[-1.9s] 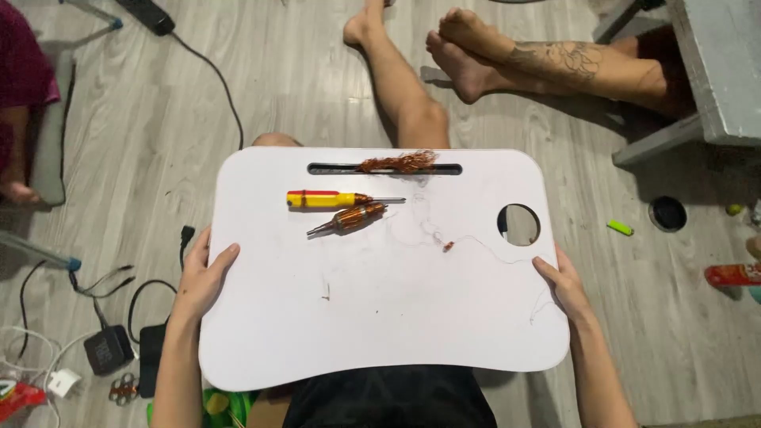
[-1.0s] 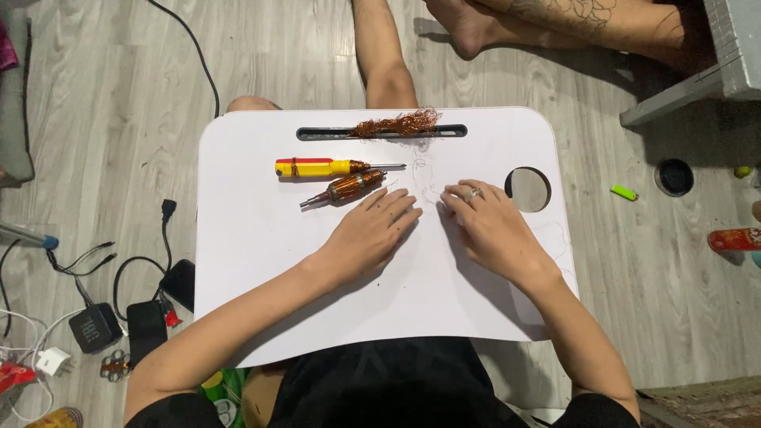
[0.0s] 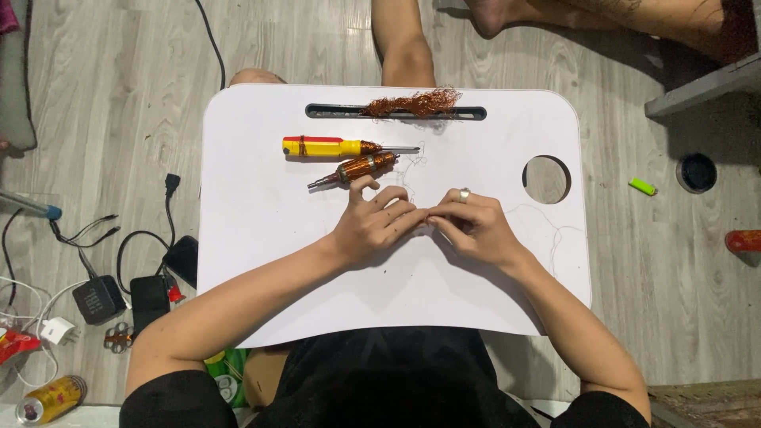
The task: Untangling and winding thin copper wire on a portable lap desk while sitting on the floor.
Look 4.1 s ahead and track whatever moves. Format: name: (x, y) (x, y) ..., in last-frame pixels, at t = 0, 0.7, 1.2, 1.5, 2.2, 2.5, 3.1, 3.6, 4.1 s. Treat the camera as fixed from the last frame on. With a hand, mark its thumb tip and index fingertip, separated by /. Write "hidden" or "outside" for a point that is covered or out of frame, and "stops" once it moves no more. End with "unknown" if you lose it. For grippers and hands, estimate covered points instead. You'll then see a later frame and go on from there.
small coil of thin copper wire with loose strand: (427, 218) (426, 213) (422, 211) (424, 211) (423, 206) (425, 207) (411, 209) stops
left hand: (430, 222)/(426, 212) (423, 215)/(423, 211) (423, 212)/(423, 200) stops

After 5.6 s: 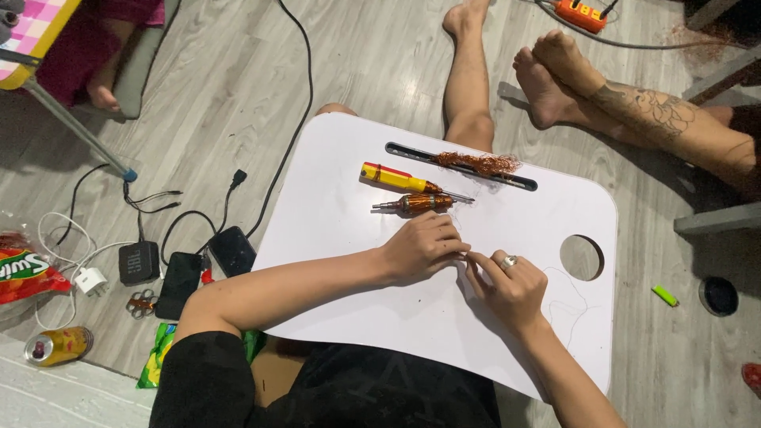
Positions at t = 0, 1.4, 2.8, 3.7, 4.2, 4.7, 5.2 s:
left hand: (457, 253)/(459, 247) (462, 249)/(464, 249) (460, 243)/(458, 243) (453, 238)/(455, 239) (453, 241)/(453, 240) (456, 240)/(456, 239) (458, 238)/(457, 237)
right hand: (466, 250)/(465, 252) (470, 254)/(473, 254) (440, 323)/(452, 322) (545, 400)/(537, 389) outside outside (472, 269)/(496, 230)

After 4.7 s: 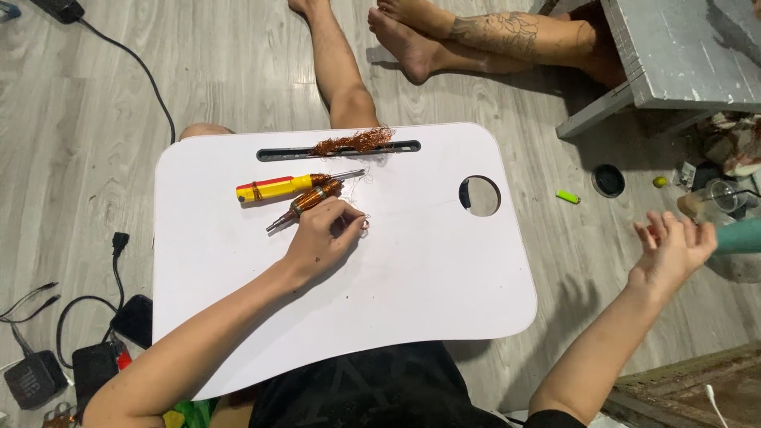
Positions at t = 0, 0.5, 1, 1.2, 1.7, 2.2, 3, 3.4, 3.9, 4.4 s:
small coil of thin copper wire with loose strand: (364, 226) (363, 226) (366, 223) (363, 221) (362, 220) (362, 224) (370, 226) (369, 229) (369, 239) (371, 245)
left hand: (362, 223)/(362, 222) (362, 220)/(362, 220) (363, 221)/(363, 220) (359, 218)/(359, 218) (356, 216)/(359, 216) (360, 219)/(360, 218) (367, 228)/(366, 228) (364, 230)/(364, 231) (370, 244)/(365, 242) (372, 249)/(364, 247)
right hand: (672, 219)/(707, 222) (380, 248)/(392, 202) (385, 222)/(381, 220) (390, 216)/(386, 216) (384, 228)/(386, 226) (372, 231)/(373, 229) (371, 231)/(371, 231) (372, 231)/(379, 225) (373, 240)/(373, 235) (377, 247)/(377, 242)

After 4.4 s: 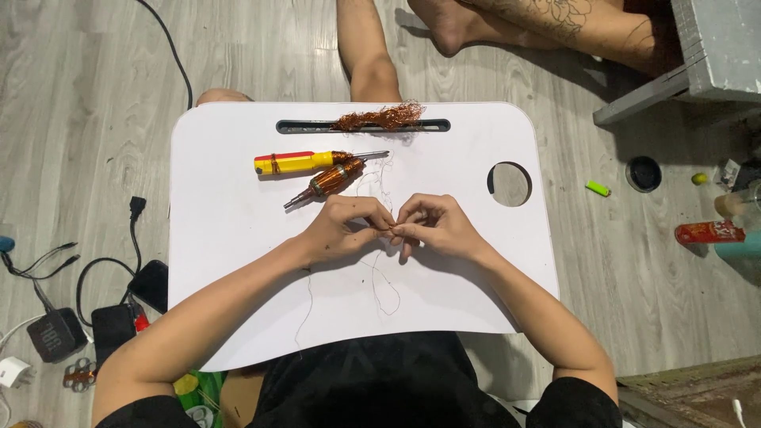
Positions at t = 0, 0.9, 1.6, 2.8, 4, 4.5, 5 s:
small coil of thin copper wire with loose strand: (391, 231) (391, 230) (394, 228) (391, 218) (383, 213) stops
left hand: (393, 234)/(384, 232) (390, 229)/(378, 235) (389, 228)/(378, 234) (391, 213)/(393, 215) (385, 208)/(386, 211) stops
right hand: (398, 233)/(398, 228) (401, 231)/(409, 229) (405, 232)/(404, 228) (426, 198)/(421, 202) (532, 139)/(526, 150) (574, 123)/(568, 126) (600, 125)/(591, 126)

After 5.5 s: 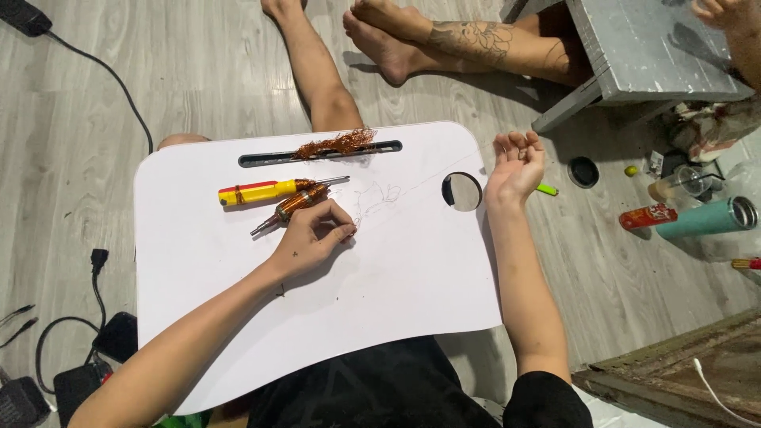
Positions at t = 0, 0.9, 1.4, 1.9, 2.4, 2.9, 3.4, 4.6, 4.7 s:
right hand: (533, 148)/(531, 135) (523, 141)/(529, 149) (531, 132)/(518, 146) (392, 232)/(392, 208) (458, 173)/(455, 166) (440, 281)/(433, 253) (471, 166)/(466, 161) (462, 195)/(451, 189) (468, 192)/(459, 182)

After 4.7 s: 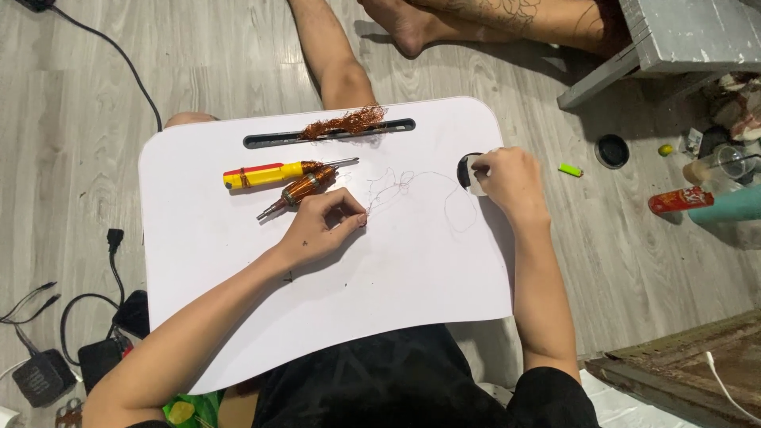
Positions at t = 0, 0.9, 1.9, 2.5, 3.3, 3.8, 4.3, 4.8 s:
small coil of thin copper wire with loose strand: (365, 219) (366, 219) (367, 219) (365, 221) (362, 222) (365, 223) (369, 230) (369, 236)
left hand: (363, 219)/(363, 215) (363, 219)/(363, 216) (364, 220)/(364, 218) (365, 221)/(365, 220) (360, 220)/(361, 217) (363, 221)/(373, 217) (365, 227)/(368, 230) (372, 233)/(360, 226)
right hand: (484, 176)/(475, 166) (494, 172)/(515, 138) (596, 169)/(595, 170) (638, 142)/(672, 161) (395, 196)/(396, 196) (421, 170)/(421, 174) (432, 161)/(431, 165) (415, 175)/(415, 181)

